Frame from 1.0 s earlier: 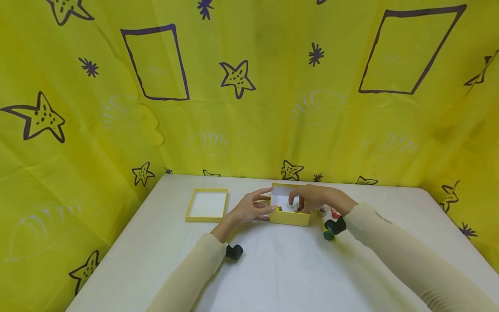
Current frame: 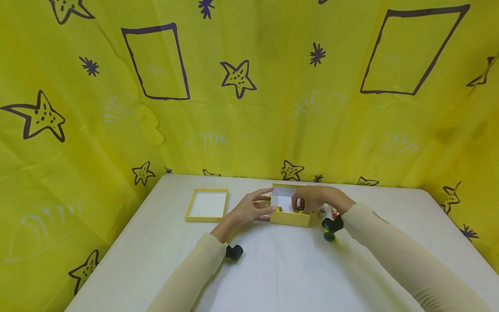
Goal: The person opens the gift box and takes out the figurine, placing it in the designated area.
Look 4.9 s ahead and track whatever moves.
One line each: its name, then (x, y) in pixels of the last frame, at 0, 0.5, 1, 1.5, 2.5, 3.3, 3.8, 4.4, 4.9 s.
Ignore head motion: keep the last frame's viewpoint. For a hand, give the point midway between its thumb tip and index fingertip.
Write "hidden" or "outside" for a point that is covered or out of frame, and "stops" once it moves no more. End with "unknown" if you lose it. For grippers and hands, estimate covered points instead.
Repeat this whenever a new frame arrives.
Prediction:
yellow minion figurine with black goggles: (300, 210) (299, 208) (298, 201) (296, 193) (301, 193) (324, 204) (339, 214) (346, 227) (345, 232)
right hand: (304, 214) (301, 213) (300, 205) (299, 195) (304, 194) (329, 206) (343, 215) (349, 227) (349, 234)

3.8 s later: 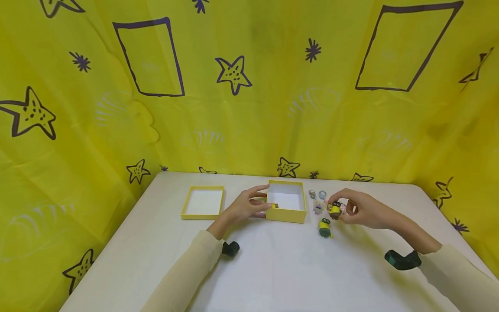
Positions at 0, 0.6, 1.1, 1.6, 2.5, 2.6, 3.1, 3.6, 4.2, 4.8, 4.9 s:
yellow minion figurine with black goggles: (334, 211) (341, 223) (341, 228) stops
right hand: (338, 211) (344, 223) (344, 230) (343, 230) (342, 229) (342, 229) (343, 228) (347, 219) (343, 202) (336, 193) (333, 193)

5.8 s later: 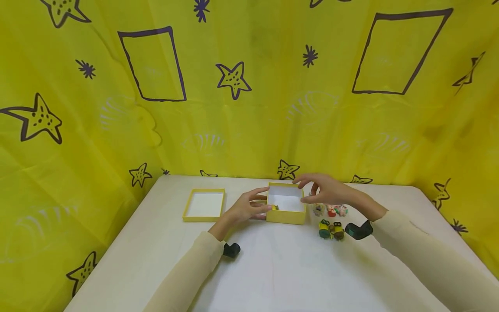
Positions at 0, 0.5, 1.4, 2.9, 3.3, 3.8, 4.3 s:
yellow minion figurine with dark base: (275, 208) (275, 208) (275, 208) (275, 205) (278, 202) (283, 194) (285, 190)
right hand: (301, 193) (289, 198) (279, 205) (277, 208) (282, 202) (287, 194) (289, 191)

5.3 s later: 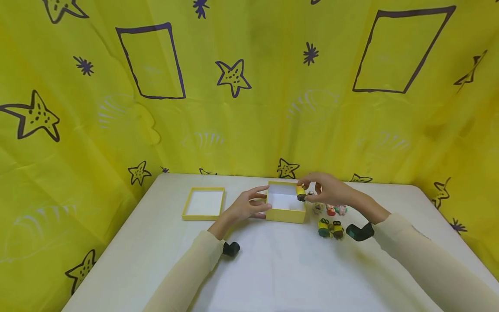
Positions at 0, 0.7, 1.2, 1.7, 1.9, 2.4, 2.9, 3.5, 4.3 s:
yellow minion figurine with dark base: (301, 193) (331, 203) (341, 211) (348, 219) (348, 221) (348, 226) stops
right hand: (305, 193) (335, 205) (346, 211) (350, 219) (350, 221) (351, 226) stops

